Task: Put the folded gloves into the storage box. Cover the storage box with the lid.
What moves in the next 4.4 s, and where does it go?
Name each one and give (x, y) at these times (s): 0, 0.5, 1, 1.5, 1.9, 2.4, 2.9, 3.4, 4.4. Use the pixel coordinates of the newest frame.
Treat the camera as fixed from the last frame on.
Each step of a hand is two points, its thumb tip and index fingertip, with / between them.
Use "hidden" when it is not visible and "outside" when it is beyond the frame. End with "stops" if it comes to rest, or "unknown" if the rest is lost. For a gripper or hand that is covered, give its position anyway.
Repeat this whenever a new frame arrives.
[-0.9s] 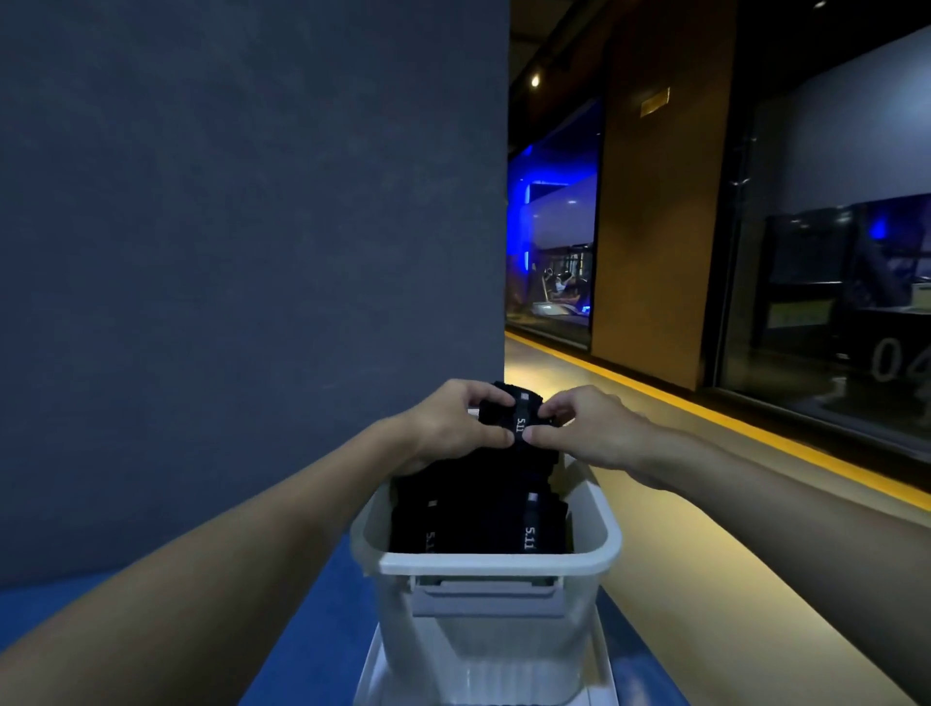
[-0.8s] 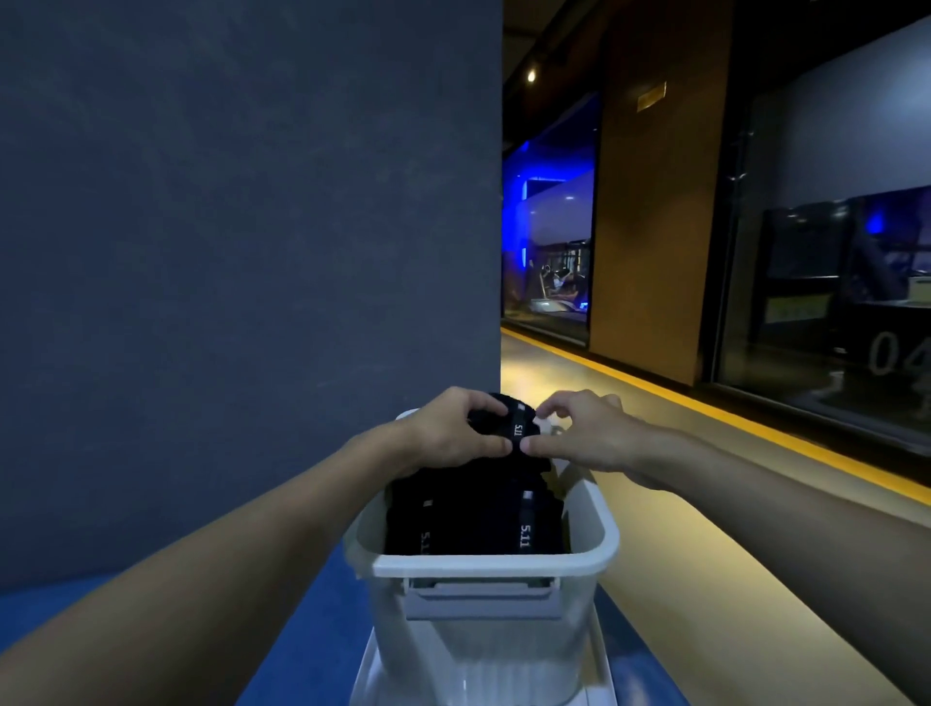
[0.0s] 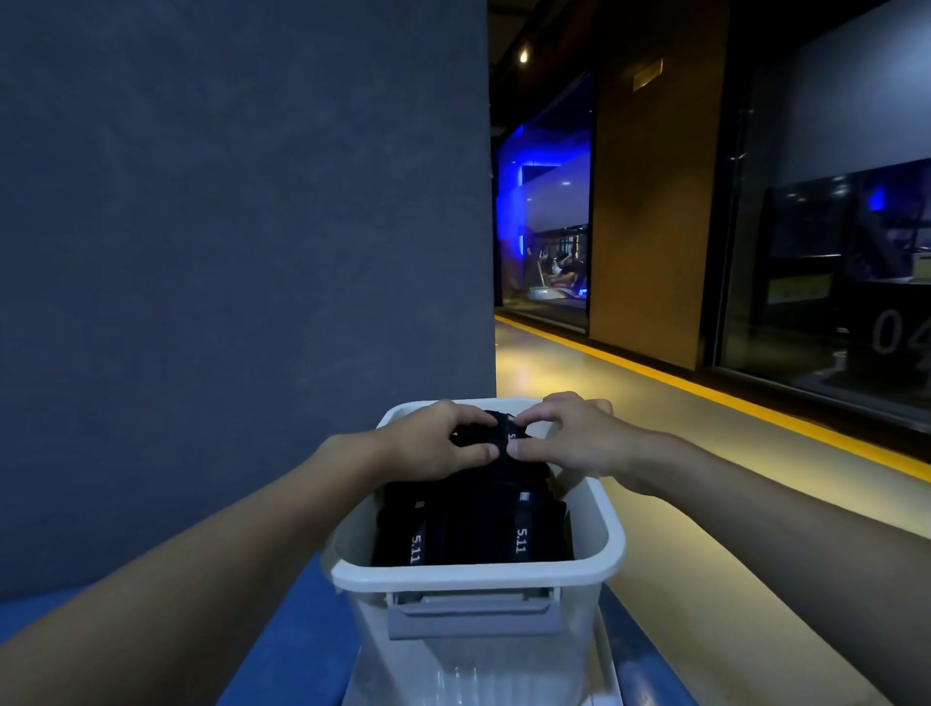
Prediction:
folded black gloves: (492, 440) (495, 434) (500, 434) (365, 418) (195, 491) (173, 478) (173, 478) (173, 478) hidden
white plastic storage box: (476, 597) (477, 588) (475, 593) (261, 641) outside outside stops
white plastic lid with gray handle: (483, 687) (483, 687) (483, 687) (483, 687) (483, 687) (483, 687) (495, 657) (483, 567) (31, 469)
left hand: (495, 449)/(494, 421) (465, 429)/(460, 406) (428, 476)/(421, 459) (224, 481)/(223, 478) outside (235, 572)/(242, 527) outside (450, 599)/(460, 617) outside
right hand: (502, 440)/(507, 422) (520, 441)/(526, 408) (512, 489)/(532, 411) (349, 478)/(386, 392) (150, 566)/(203, 471) (378, 524)/(386, 500) (604, 664)/(588, 620) (566, 524)/(560, 479) (220, 497)/(272, 448)

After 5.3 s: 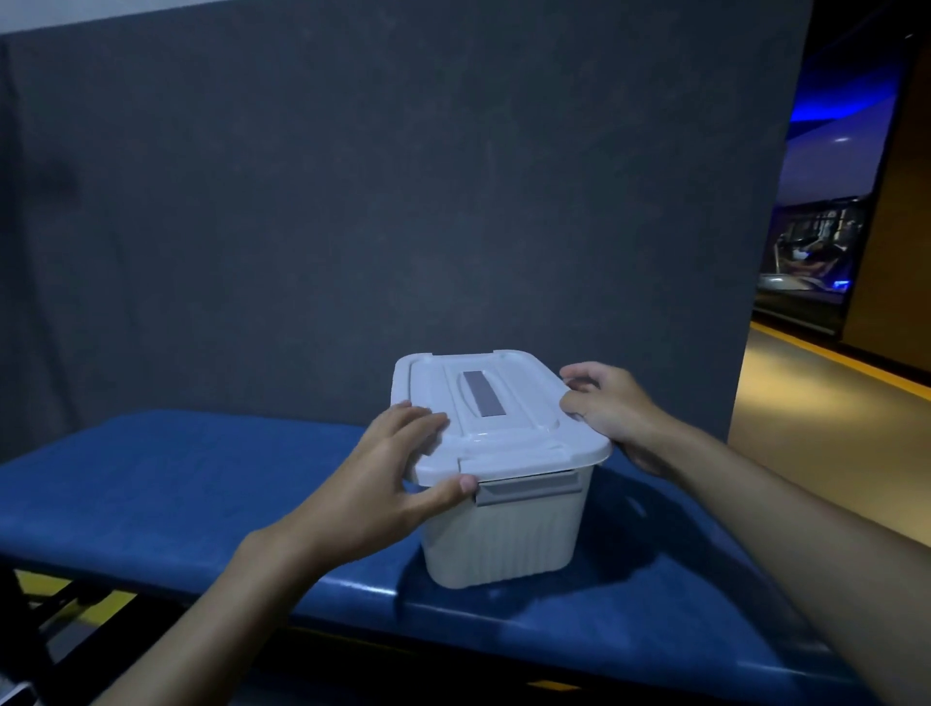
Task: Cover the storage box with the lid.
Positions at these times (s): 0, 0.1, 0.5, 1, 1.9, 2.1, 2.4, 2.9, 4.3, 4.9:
white plastic storage box: (503, 517) (503, 517) (503, 517) (519, 523) (539, 506) (529, 496) (533, 481) (530, 474) (435, 455) (380, 432)
white plastic lid with gray handle: (495, 409) (493, 411) (487, 413) (506, 416) (522, 405) (522, 404) (526, 397) (529, 394) (438, 382) (386, 367)
left hand: (472, 481)/(452, 415) (472, 488)/(456, 416) (444, 503)/(454, 420) (506, 500)/(482, 436) (571, 464)/(550, 424) (501, 456)/(497, 413) (542, 439)/(518, 424) (441, 388)/(408, 375) (394, 405)/(377, 369) (356, 394)/(349, 356)
right hand: (567, 406)/(556, 378) (566, 406)/(553, 385) (553, 396)/(539, 403) (567, 512)/(557, 435) (606, 441)/(606, 417) (567, 464)/(584, 437) (616, 424)/(610, 417) (618, 412)/(614, 411) (486, 416)/(518, 373) (421, 397)/(471, 357)

